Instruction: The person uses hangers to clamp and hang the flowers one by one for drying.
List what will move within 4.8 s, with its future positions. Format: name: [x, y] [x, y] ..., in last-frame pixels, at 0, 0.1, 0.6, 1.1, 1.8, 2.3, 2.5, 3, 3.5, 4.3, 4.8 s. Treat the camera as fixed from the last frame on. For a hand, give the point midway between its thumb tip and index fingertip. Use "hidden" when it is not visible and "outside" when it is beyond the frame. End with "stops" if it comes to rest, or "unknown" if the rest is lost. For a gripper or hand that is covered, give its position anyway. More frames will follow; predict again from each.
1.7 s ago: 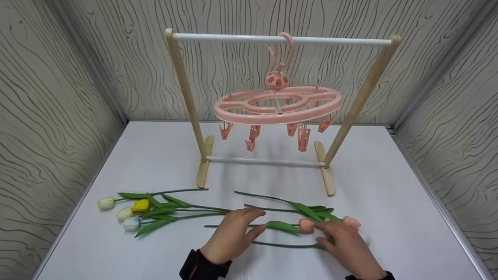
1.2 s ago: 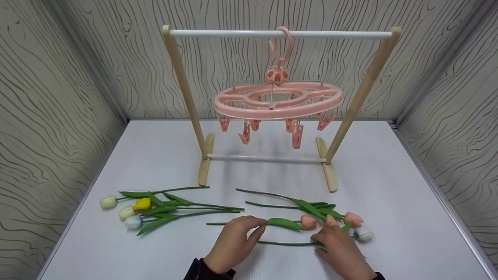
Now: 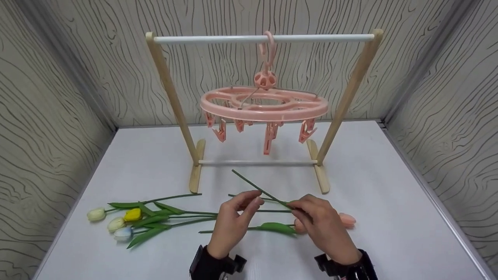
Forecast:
blue-white tulip: [286, 205] [285, 203] [270, 200] [265, 193] [276, 189] [272, 170] [273, 163] [265, 146] [261, 140] [261, 139] [265, 139]
left hand: [269, 203] [270, 201] [275, 203] [267, 193] [285, 184] [281, 165] [280, 158] [273, 142] [267, 136] [267, 135] [271, 134]
right hand: [294, 216] [292, 213] [281, 212] [281, 209] [280, 209] [281, 199] [288, 192] [290, 151] [272, 147] [292, 139] [289, 140]

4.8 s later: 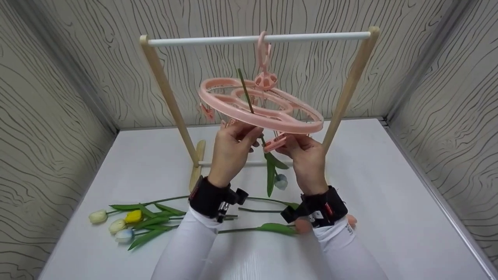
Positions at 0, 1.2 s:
left hand: [268, 135] [266, 146]
right hand: [287, 140] [309, 165]

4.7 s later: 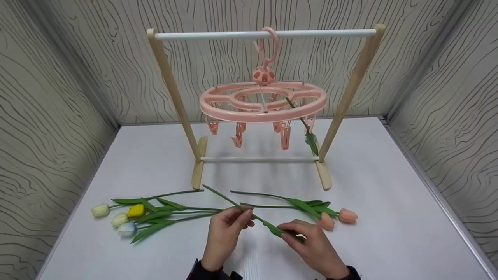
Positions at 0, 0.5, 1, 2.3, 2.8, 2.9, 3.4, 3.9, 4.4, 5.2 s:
pink tulip: [254, 217] [267, 208] [281, 188] [267, 131] [260, 130] [259, 130] [253, 125] [257, 126] [258, 128] [253, 129]
left hand: [259, 217] [274, 208] [289, 190] [277, 147] [269, 142] [268, 140] [262, 136] [265, 136] [266, 135] [259, 137]
right hand: [284, 238] [280, 239] [283, 224] [293, 145] [272, 136] [272, 135] [277, 134] [281, 130] [278, 131] [282, 144]

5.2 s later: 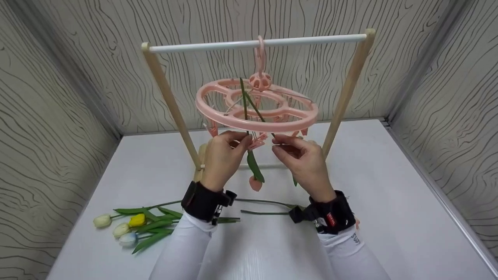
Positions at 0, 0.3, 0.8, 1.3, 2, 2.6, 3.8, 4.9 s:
pink tulip: [247, 138] [249, 142] [248, 144] [255, 147] stops
pink tulip: [286, 205] [286, 205] [286, 205] [286, 205] [286, 205] [286, 205] [276, 205] [235, 174]
left hand: [256, 144] [255, 144] [251, 153] [240, 189] [251, 220] [270, 233] [268, 218] [244, 177]
right hand: [280, 152] [286, 165] [294, 185] [303, 201] [315, 217] [302, 216] [291, 219] [263, 189]

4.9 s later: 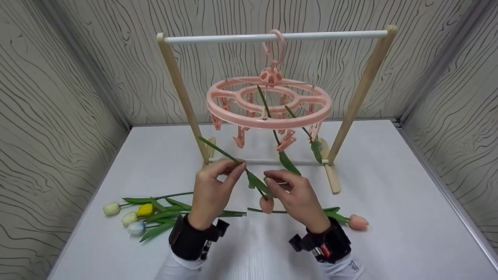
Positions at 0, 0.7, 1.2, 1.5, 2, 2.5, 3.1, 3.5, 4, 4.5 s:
pink tulip: [244, 168] [232, 150] [230, 144] [234, 138] [235, 135] [237, 135] [244, 140] stops
left hand: [252, 172] [240, 155] [237, 147] [241, 142] [243, 138] [246, 136] [250, 143] [253, 140] stops
right hand: [270, 184] [246, 140] [246, 146] [253, 151] [261, 150] [275, 143] stops

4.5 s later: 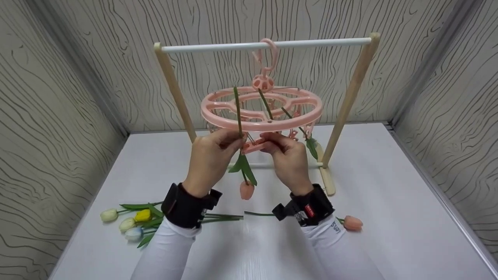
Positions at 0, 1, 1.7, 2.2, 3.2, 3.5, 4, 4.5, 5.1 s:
pink tulip: [302, 215] [302, 215] [302, 215] [302, 215] [302, 215] [302, 215] [302, 216] [298, 214] [283, 203]
left hand: [250, 144] [247, 149] [247, 160] [237, 167] [250, 209] [253, 211] [257, 215] [252, 214] [251, 212]
right hand: [266, 147] [268, 151] [285, 178] [291, 188] [305, 213] [306, 218] [306, 224] [305, 224] [288, 214]

